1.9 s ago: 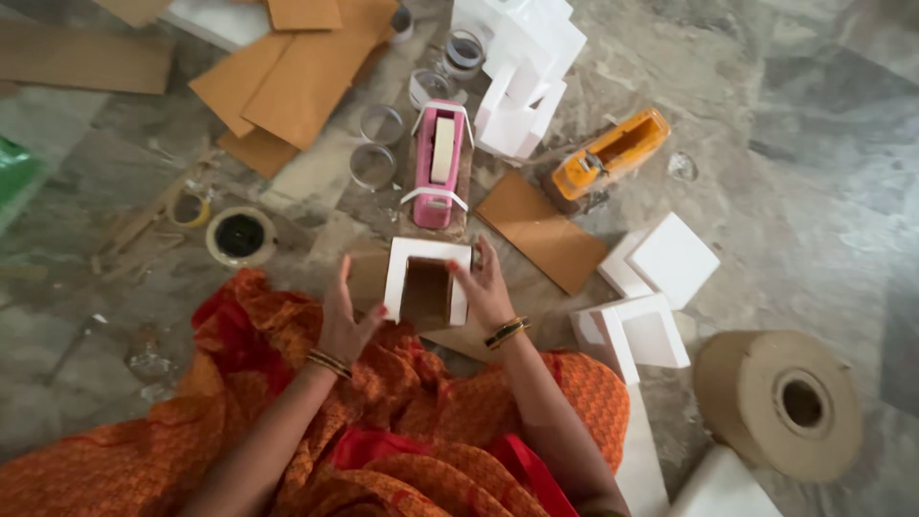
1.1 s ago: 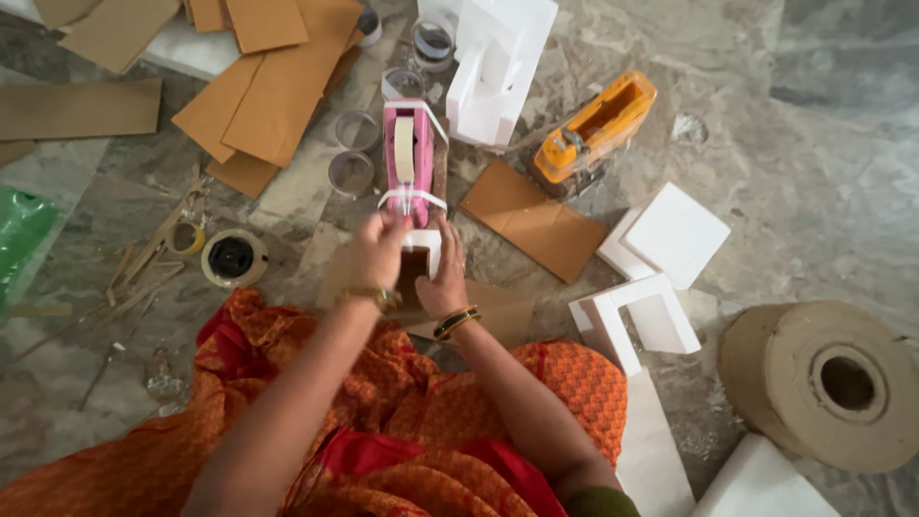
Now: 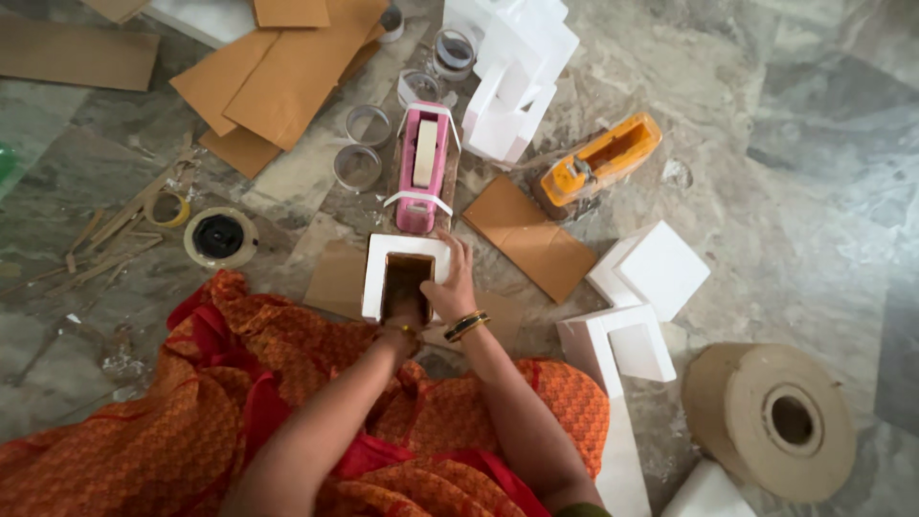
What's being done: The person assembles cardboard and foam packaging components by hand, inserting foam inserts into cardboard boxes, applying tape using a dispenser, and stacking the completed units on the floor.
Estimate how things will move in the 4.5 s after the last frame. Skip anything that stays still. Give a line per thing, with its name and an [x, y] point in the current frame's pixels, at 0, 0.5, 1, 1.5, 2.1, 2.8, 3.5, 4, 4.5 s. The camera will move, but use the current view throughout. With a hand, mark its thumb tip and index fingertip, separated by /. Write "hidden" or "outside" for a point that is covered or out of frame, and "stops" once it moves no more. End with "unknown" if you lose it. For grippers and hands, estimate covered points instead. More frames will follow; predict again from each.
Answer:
U-shaped white foam piece covered in cardboard: [408, 273] [412, 283] [428, 277] [424, 315] [435, 322] [427, 274] [375, 281] outside hidden
U-shaped white foam insert: [617, 346] [617, 346] [617, 346] [617, 346] [617, 346] [617, 346] [617, 346] [617, 346] [647, 332]
left hand: [423, 274]/[428, 277] [419, 219]/[399, 213] [439, 238]/[428, 231] [430, 277]/[417, 249] [428, 285]/[424, 268] [355, 299]/[338, 298] [372, 324]/[350, 318] [362, 332]/[338, 324] [357, 325]/[342, 311]
right hand: [432, 283]/[439, 233] [436, 293]/[442, 245] [442, 282]/[472, 232] [436, 323]/[458, 278] [473, 328]/[482, 283] [465, 298]/[477, 292] [435, 296]/[441, 278] [849, 481]/[834, 455] [671, 325]/[707, 313]

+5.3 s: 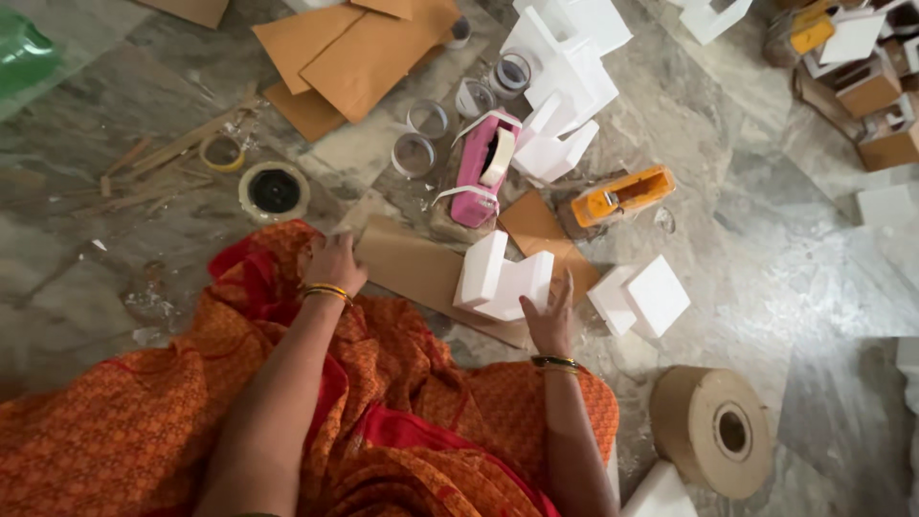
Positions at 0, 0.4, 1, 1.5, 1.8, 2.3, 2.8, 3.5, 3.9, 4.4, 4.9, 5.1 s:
U-shaped white foam insert: [504, 280] [484, 288] [488, 293] [462, 283] [474, 284] [469, 266] [478, 273] [425, 260] [483, 292] [485, 282] [478, 293] [452, 310]
long tan cardboard strip: [431, 276] [415, 273] [425, 283] [410, 275] [434, 265] [516, 285] [527, 296] [477, 297] [547, 326] [592, 297] hidden hidden
orange-brown cardboard rectangle: [547, 240] [547, 240] [547, 240] [547, 240] [547, 240] [547, 240] [547, 240] [547, 240] [547, 240] [541, 243] [537, 249] [481, 278]
left hand: [363, 265]/[350, 235] [369, 250]/[355, 230] [406, 253]/[392, 232] [416, 255]/[410, 246] [450, 275]/[447, 265] [444, 263]/[424, 251] [452, 268]/[431, 253] [428, 320]/[419, 236] [450, 338]/[462, 246] [443, 340]/[466, 242] [438, 335]/[466, 243] [442, 341]/[470, 257]
right hand: [521, 301]/[568, 272] [510, 301]/[542, 270] [519, 303]/[550, 271] [493, 294]/[527, 262] [488, 296]/[525, 265] [527, 269]/[547, 288] [528, 285]/[516, 278] [454, 287]/[453, 282] [537, 273]/[550, 262] [524, 281]/[572, 242] [515, 292]/[551, 260] [466, 336]/[501, 291]

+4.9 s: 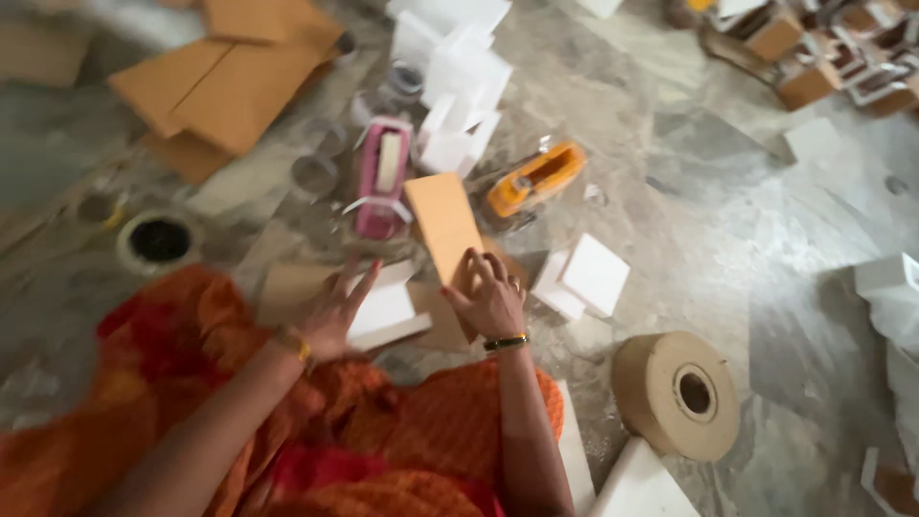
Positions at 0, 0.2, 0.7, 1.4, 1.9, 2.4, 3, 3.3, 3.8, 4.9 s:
U-shaped white foam insert: [385, 306] [364, 324] [354, 323] [352, 326] [352, 327] [360, 320] [382, 307] [392, 304] [395, 304] [397, 288]
orange-brown cardboard rectangle: [452, 247] [377, 300] [348, 329] [365, 336] [343, 320] [352, 312] [332, 312] [343, 302] [353, 298] [400, 282]
left hand: [368, 355]/[374, 257] [373, 360]/[383, 269] [374, 352]/[382, 290] [378, 349]/[384, 280] [375, 345]/[384, 301] [379, 345]/[377, 305] [380, 363]/[361, 302] [388, 360]/[376, 290] [383, 361]/[373, 267] [370, 339]/[388, 242]
right hand: [442, 295]/[476, 255] [395, 350]/[425, 297] [409, 326]/[422, 287] [437, 309]/[442, 288] [394, 329]/[389, 307] [401, 353]/[395, 316] [385, 353]/[393, 328] [380, 332]/[401, 335] [499, 274]/[481, 261] [411, 272]/[418, 239]

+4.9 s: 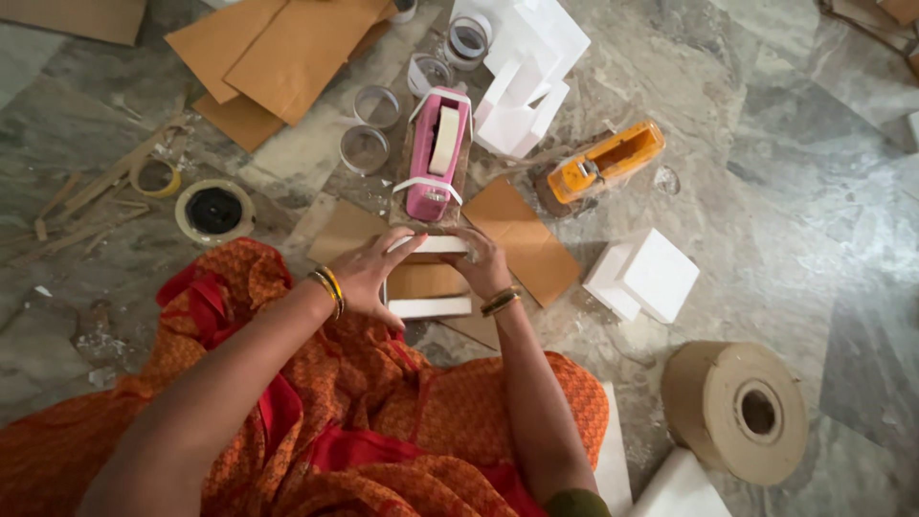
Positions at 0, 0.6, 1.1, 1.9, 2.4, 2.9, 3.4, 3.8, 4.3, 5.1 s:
U-shaped white foam insert: [428, 276] [426, 281] [423, 284] [426, 283] [433, 282] [412, 288] [422, 269] [430, 266] [430, 260] [423, 268]
long tan cardboard strip: hidden [416, 352] [408, 356] [407, 353] [415, 352] [397, 360] [391, 346] stops
orange-brown cardboard rectangle: [427, 280] [424, 282] [423, 285] [424, 287] [430, 285] [412, 289] [431, 276] [435, 255] [437, 267] [429, 268]
left hand: [400, 326]/[420, 230] [404, 230]/[397, 212] [420, 209]/[413, 207] [404, 272]/[385, 222] [428, 223]/[418, 222] [390, 240]/[381, 243] [417, 251]/[420, 214] [419, 261]/[423, 210] [421, 260]/[420, 210] [434, 250]/[423, 228]
right hand: [443, 259]/[452, 224] [437, 262]/[438, 236] [436, 268]/[436, 240] [442, 262]/[443, 241] [445, 264]/[444, 241] [428, 265]/[428, 243] [420, 251]/[422, 222] [469, 192]/[472, 185] [445, 259]/[445, 254] [452, 213]/[451, 211]

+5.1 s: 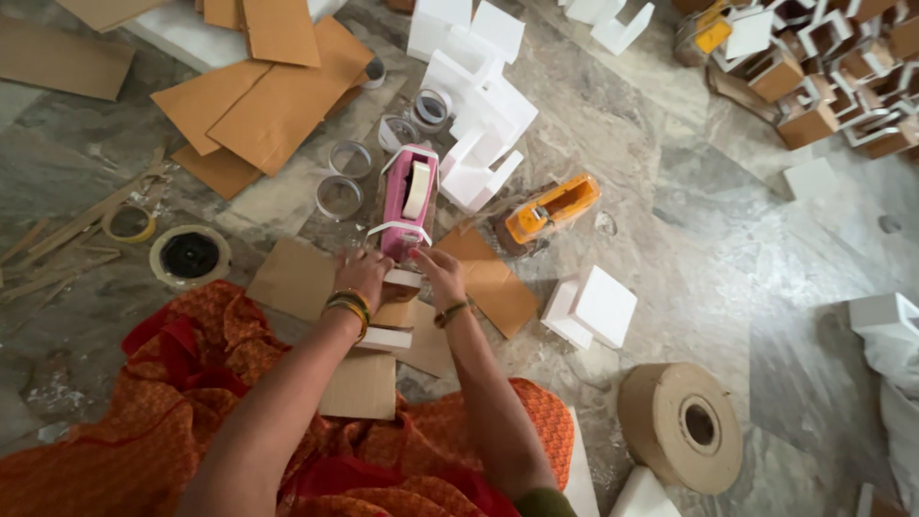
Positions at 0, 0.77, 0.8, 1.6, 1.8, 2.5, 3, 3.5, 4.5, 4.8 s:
U-shaped white foam insert: [391, 309] [388, 309] [391, 310] [391, 328] [389, 323] [364, 315] [360, 324] [399, 374] [381, 328] [375, 328]
long tan cardboard strip: [360, 383] [355, 383] [359, 382] [355, 400] [357, 395] [337, 390] [318, 352] [390, 393] [381, 372] [373, 373]
orange-brown cardboard rectangle: [396, 309] [390, 311] [392, 312] [396, 330] [393, 325] [363, 316] [357, 315] [392, 372] [377, 332] [375, 330]
left hand: [401, 291]/[391, 270] [405, 296]/[390, 272] [405, 296]/[390, 272] [386, 309]/[388, 285] [387, 311]/[389, 279] [306, 315]/[293, 330] [337, 324]/[307, 285] [430, 348]/[454, 301] [375, 283]/[362, 284] [367, 280]/[355, 282]
right hand: [418, 258]/[417, 256] [413, 256]/[411, 266] [413, 258]/[412, 266] [407, 306]/[408, 293] [415, 316]/[415, 282] [400, 308]/[411, 285] [409, 329]/[414, 318] [413, 341]/[412, 307] [393, 312]/[399, 284] [395, 306]/[391, 277]

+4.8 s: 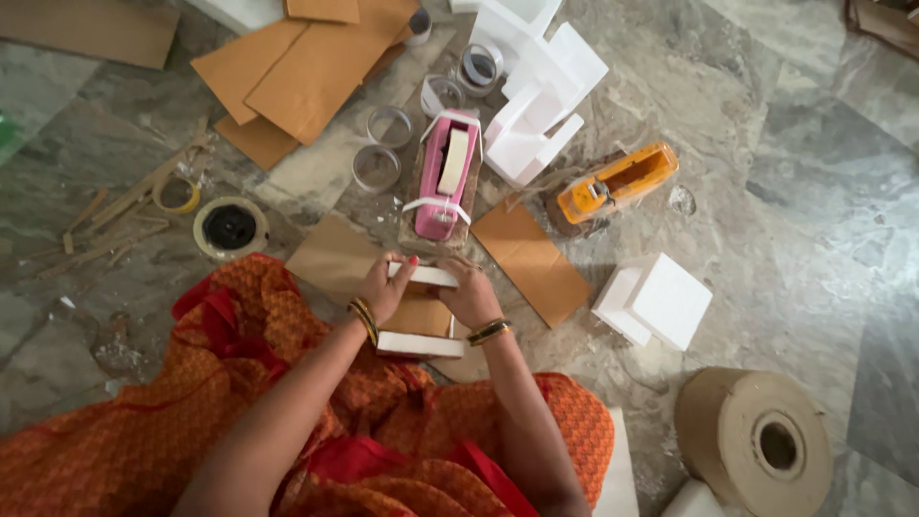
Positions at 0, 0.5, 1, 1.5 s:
left hand: [415, 261]/[405, 261] [443, 207]/[430, 212] [411, 316]/[393, 281] [410, 288]/[412, 254]
right hand: [442, 290]/[439, 259] [445, 289]/[446, 264] [445, 297]/[446, 271] [452, 302]/[446, 276]

